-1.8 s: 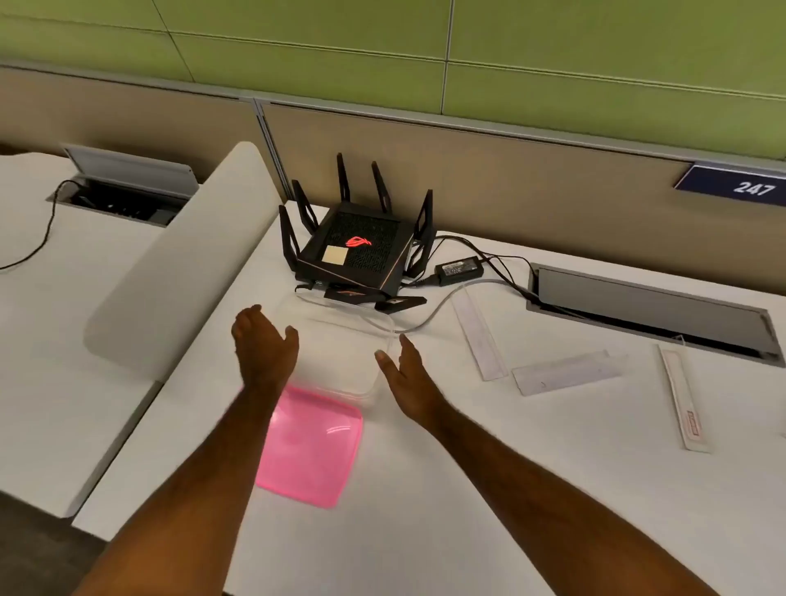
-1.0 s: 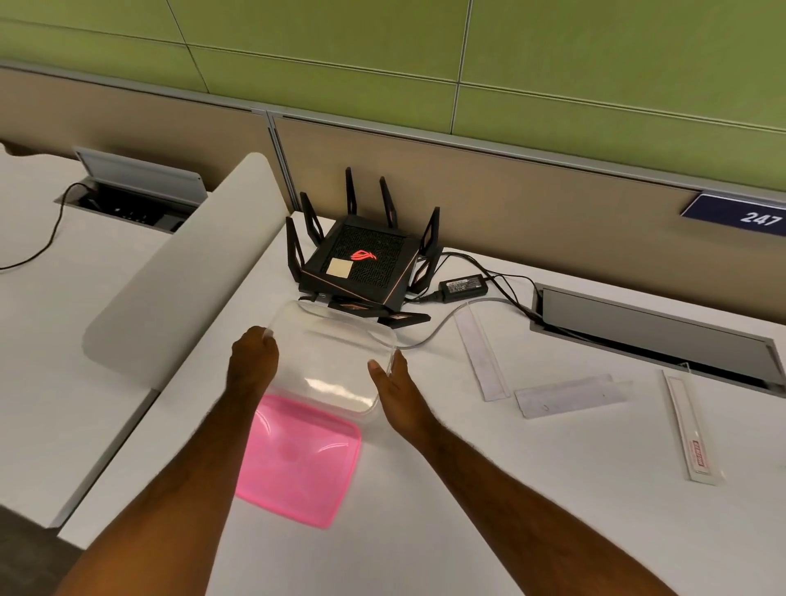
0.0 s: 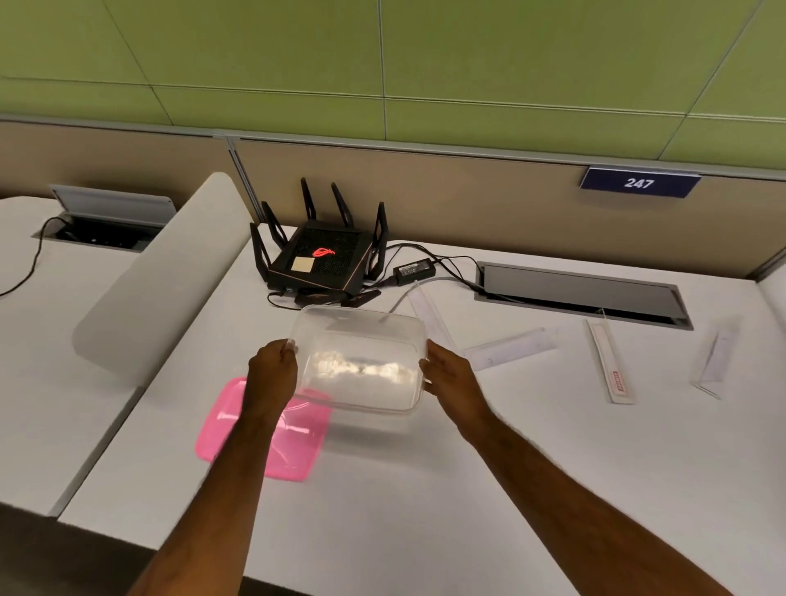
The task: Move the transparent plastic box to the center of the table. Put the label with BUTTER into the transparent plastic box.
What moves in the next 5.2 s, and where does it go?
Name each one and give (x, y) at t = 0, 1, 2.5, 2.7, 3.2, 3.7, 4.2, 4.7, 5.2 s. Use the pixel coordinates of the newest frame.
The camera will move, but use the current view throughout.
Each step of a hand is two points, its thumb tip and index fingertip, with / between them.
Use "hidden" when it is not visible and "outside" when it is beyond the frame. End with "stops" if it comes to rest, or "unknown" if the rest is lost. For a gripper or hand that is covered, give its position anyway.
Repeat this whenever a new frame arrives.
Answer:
transparent plastic box: (357, 361) (529, 437) (539, 485) (544, 500) stops
BUTTER label in clear holder: (431, 317) (431, 317) (431, 317) (431, 317) (431, 317) (431, 317) (434, 320) (434, 319) (462, 312)
left hand: (287, 345)/(296, 351) (461, 419)/(463, 416) (477, 457)/(464, 437) (471, 436)/(463, 420) (433, 345)/(430, 329) (427, 299)/(411, 282) (422, 292)/(412, 273) (426, 291)/(417, 272) (459, 271)/(450, 253)
right hand: (423, 364)/(424, 344) (615, 438)/(600, 419) (624, 487)/(635, 470) (632, 477)/(644, 456) (522, 386)/(528, 374) (456, 347)/(466, 343) (441, 348)/(450, 345) (454, 336)/(447, 345) (493, 339)/(483, 343)

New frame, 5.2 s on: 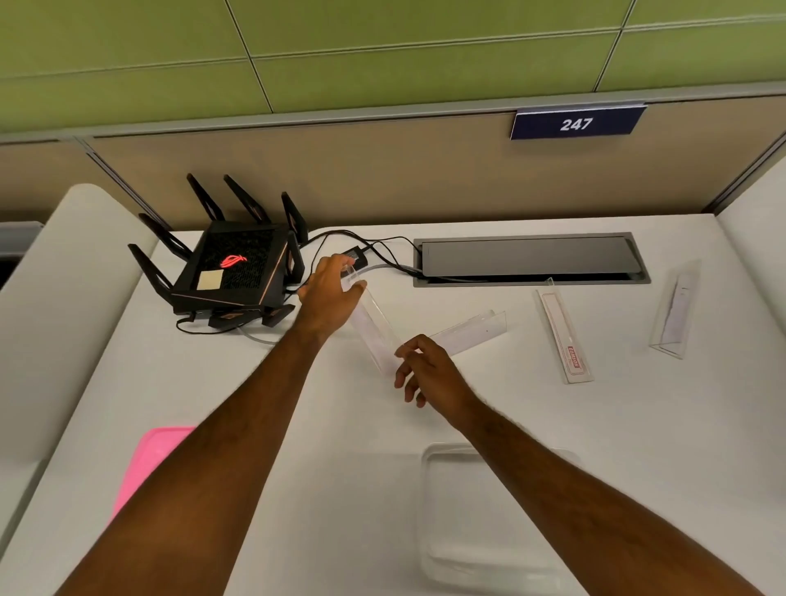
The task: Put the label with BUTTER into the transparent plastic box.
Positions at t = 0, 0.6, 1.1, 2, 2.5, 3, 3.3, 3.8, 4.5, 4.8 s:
BUTTER label in clear holder: (375, 328) (412, 368) (458, 415) (482, 434) (489, 435) (488, 434) (491, 450) (497, 483) (492, 488) (491, 488)
left hand: (364, 284)/(354, 264) (377, 332)/(375, 315) (413, 426)/(407, 370) (440, 458)/(432, 400) (457, 471)/(436, 413) (455, 472)/(435, 415) (463, 484)/(440, 426) (462, 517)/(443, 463) (444, 492)/(440, 486) (416, 518)/(431, 510)
right hand: (408, 353)/(399, 360) (466, 378)/(450, 387) (521, 407)/(520, 425) (554, 458)/(550, 403) (555, 465)/(556, 410) (555, 465)/(557, 411) (553, 484)/(559, 432) (559, 503)/(550, 471) (552, 488)/(539, 480) (552, 478)/(538, 478)

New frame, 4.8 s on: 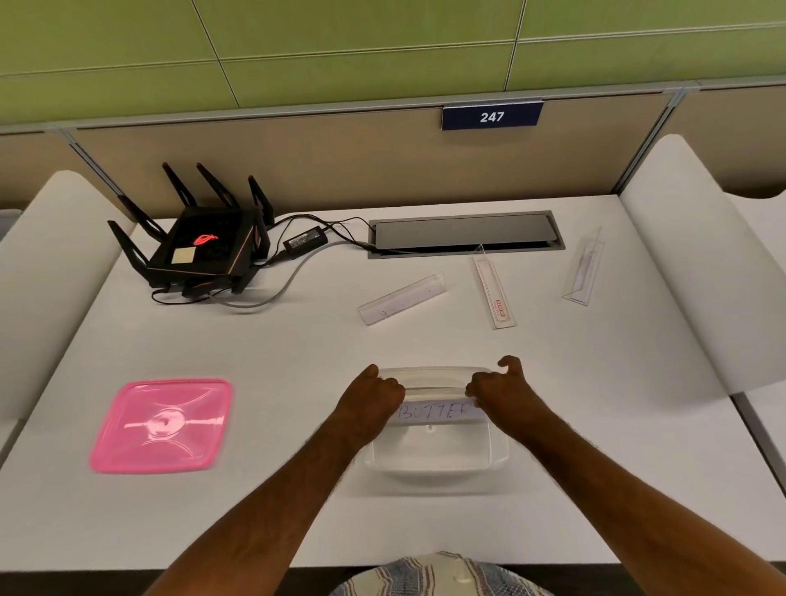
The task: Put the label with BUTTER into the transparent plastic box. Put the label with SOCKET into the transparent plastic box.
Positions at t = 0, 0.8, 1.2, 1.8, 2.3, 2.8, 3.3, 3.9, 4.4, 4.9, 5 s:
SOCKET label in clear holder: (402, 299) (402, 299) (402, 299) (402, 299) (402, 296) (402, 294) (397, 303) (399, 310) (409, 320) stops
left hand: (368, 433)/(380, 422) (367, 414)/(378, 413) (394, 347)/(393, 347) (376, 320)/(364, 312) (382, 323)/(367, 313) (377, 316)/(356, 303) (369, 320)/(345, 306) (368, 334)/(343, 313) (371, 346)/(345, 311) (377, 350)/(351, 321) (374, 348)/(353, 323)
right hand: (487, 396)/(476, 399) (484, 392)/(474, 394) (451, 343)/(467, 355) (444, 310)/(454, 298) (428, 303)/(447, 283) (436, 303)/(448, 281) (442, 314)/(449, 292) (453, 309)/(455, 297) (472, 300)/(470, 297) (473, 306)/(472, 299) (467, 317)/(469, 299)

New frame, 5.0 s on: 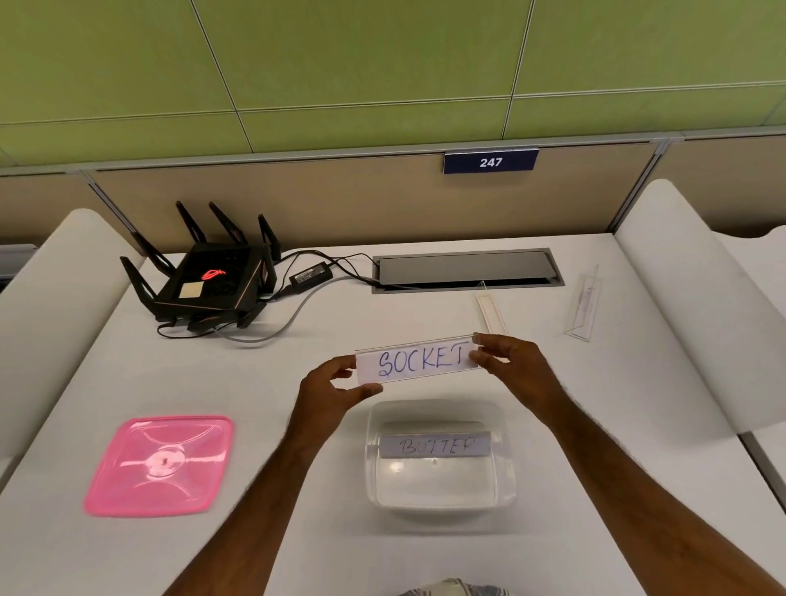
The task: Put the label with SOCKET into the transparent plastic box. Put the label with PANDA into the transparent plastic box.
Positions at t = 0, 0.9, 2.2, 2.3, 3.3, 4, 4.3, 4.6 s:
SOCKET label in clear holder: (416, 359) (419, 365) (435, 441) (434, 449) (438, 477) stops
left hand: (381, 387)/(360, 361) (381, 386)/(361, 357) (399, 469)/(387, 430) (399, 473)/(388, 434) (391, 471)/(384, 462) (421, 450)/(409, 447) (439, 395)/(436, 399) (462, 346)/(459, 340)
right hand: (473, 356)/(474, 337) (477, 384)/(479, 340) (493, 459)/(483, 420) (490, 466)/(481, 428) (494, 455)/(489, 457) (473, 463)/(461, 444) (470, 407)/(469, 396) (493, 362)/(501, 355)

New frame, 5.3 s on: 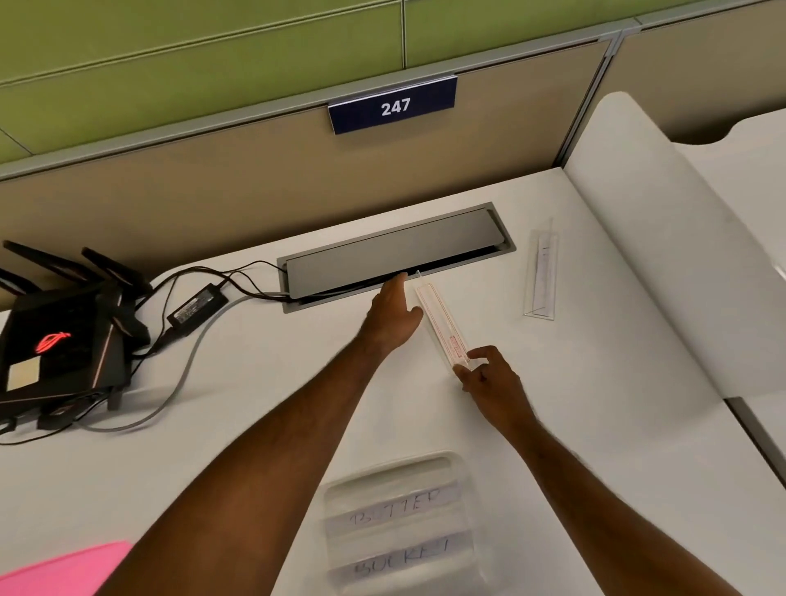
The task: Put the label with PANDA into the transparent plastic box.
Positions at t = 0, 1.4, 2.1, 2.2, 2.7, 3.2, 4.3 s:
PANDA label in clear holder: (443, 326) (430, 348) (367, 416) (362, 424) (345, 454) (356, 465) (368, 478)
left hand: (421, 308)/(404, 273) (383, 345)/(393, 298) (315, 429)/(304, 382) (306, 440)/(295, 394) (294, 492)/(274, 442) (310, 528)/(278, 471) (329, 550)/(291, 495)
right hand: (457, 363)/(469, 356) (486, 364)/(472, 367) (441, 424)/(414, 433) (436, 428)/(410, 439) (425, 434)/(402, 449) (420, 502)/(417, 438) (435, 502)/(430, 451)

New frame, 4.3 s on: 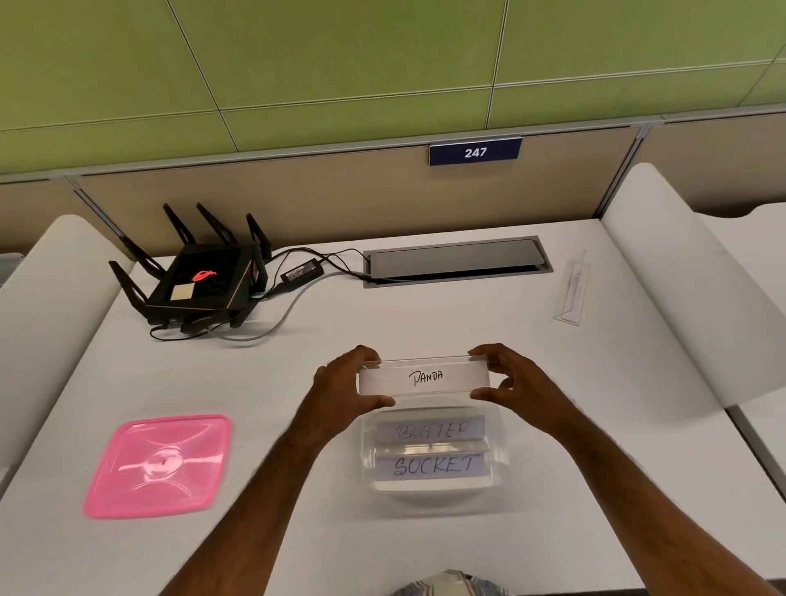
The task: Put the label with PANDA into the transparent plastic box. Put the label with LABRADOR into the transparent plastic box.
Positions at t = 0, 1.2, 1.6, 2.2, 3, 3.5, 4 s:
PANDA label in clear holder: (424, 376) (432, 429) (431, 428) (430, 421) (443, 424) stops
left hand: (396, 403)/(376, 364) (383, 432)/(388, 431) (367, 453)/(378, 446) (394, 430)/(390, 427) (506, 354)/(509, 330) (515, 346)/(519, 311) (507, 344)/(510, 313)
right hand: (472, 394)/(473, 357) (481, 416)/(474, 415) (484, 411)/(473, 414) (478, 410)/(473, 412) (546, 342)/(549, 351) (569, 311)/(584, 314) (568, 307)/(574, 305)

